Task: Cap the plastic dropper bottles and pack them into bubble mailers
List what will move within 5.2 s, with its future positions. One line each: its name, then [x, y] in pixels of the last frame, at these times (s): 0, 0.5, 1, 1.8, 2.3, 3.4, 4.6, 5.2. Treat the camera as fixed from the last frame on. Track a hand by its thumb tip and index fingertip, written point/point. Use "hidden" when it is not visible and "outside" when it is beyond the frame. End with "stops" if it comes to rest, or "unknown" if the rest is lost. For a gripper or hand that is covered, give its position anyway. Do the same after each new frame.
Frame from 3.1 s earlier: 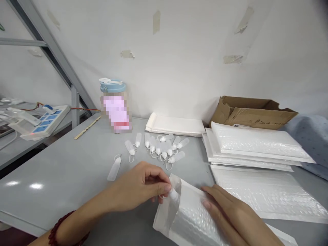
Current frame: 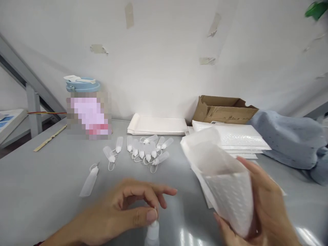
white bubble mailer: [228, 188] hidden hidden [199, 221] [199, 219] [191, 215] [194, 214] [254, 185]
small plastic dropper bottle: [152, 236] [148, 245] [137, 183] hidden hidden hidden hidden hidden
left hand: [158, 217]/[157, 221] [156, 203]/[154, 214] [124, 158]/[128, 164] [152, 204]/[151, 222] [160, 205]/[149, 217] [152, 183]/[146, 199] [147, 190]/[160, 188] [193, 184]/[174, 210]

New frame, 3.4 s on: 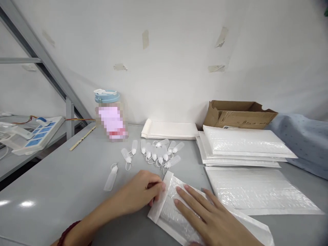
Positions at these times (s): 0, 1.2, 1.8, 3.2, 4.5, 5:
white bubble mailer: [205, 220] [208, 223] [271, 195] [259, 191] [257, 189] [257, 189]
left hand: [165, 185]/[160, 199] [161, 191]/[173, 191] [206, 189]/[187, 213] [223, 183]/[215, 194] [209, 155]/[208, 158] [193, 144]/[182, 153]
right hand: outside/[174, 203] [198, 227]/[184, 198] [294, 171]/[266, 158] [278, 167]/[291, 177] [269, 157]/[279, 142] [268, 159]/[280, 142]

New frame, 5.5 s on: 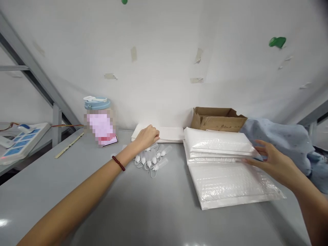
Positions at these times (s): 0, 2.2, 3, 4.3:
white bubble mailer: [160, 133] [174, 214] [163, 212] [167, 208]
left hand: [159, 138]/[158, 134] [148, 188]/[147, 193] [127, 175]/[110, 179] [106, 158]/[114, 155]
right hand: [242, 156]/[252, 141] [153, 239]/[163, 173] [175, 226]/[167, 200] [174, 217]/[169, 189]

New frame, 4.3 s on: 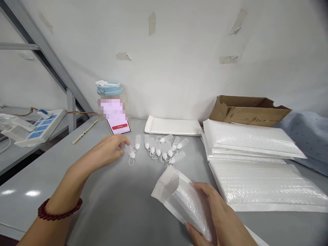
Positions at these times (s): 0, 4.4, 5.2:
white bubble mailer: [200, 213] [195, 215] [197, 221]
small plastic dropper bottle: [130, 150] hidden [159, 145]
left hand: [121, 147]/[128, 145] [180, 183]/[184, 202] [147, 140]/[148, 136]
right hand: [198, 217]/[193, 186] [186, 219]/[187, 188] [195, 219]/[195, 184]

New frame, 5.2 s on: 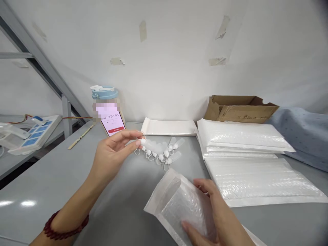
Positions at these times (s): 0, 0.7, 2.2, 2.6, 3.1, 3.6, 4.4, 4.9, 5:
white bubble mailer: [192, 219] [190, 211] [187, 236] [190, 223] [195, 225] [195, 231] stops
small plastic dropper bottle: [152, 146] [166, 186] hidden hidden hidden hidden hidden hidden hidden
left hand: [141, 141]/[142, 137] [161, 174]/[166, 180] [180, 182]/[179, 206] [170, 166]/[168, 165] [179, 188]/[179, 190] [173, 190]/[182, 191] [175, 191]/[165, 188] [173, 189]/[163, 183] [172, 188]/[164, 181]
right hand: [190, 217]/[190, 183] [190, 207]/[192, 178] [196, 197]/[190, 202] [198, 190]/[195, 193] [196, 183]/[191, 173] [200, 192]/[198, 188] [195, 187]/[193, 190] [196, 184]/[202, 180] [196, 182]/[200, 178]

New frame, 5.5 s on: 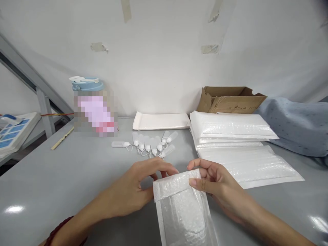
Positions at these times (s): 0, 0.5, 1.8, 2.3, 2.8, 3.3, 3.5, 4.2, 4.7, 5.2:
white bubble mailer: [184, 217] [182, 214] [205, 227] [294, 198] [267, 167] [274, 163] [274, 165] [270, 162] stops
white bubble mailer: [161, 121] [161, 121] [161, 121] [161, 121] [161, 121] [161, 121] [161, 121] [164, 119] [163, 116] [193, 193]
left hand: [168, 182]/[178, 178] [159, 185]/[178, 190] [169, 176]/[168, 180] [179, 178]/[175, 184] [214, 165]/[209, 171] [215, 158]/[204, 172] [220, 164]/[207, 177] [160, 126]/[158, 128] [158, 116]/[158, 120] [156, 175]/[159, 177]
right hand: [189, 179]/[188, 172] [188, 182]/[187, 174] [172, 207]/[162, 194] [185, 189]/[175, 227] [188, 204]/[183, 214] outside/[189, 245] outside outside outside unknown

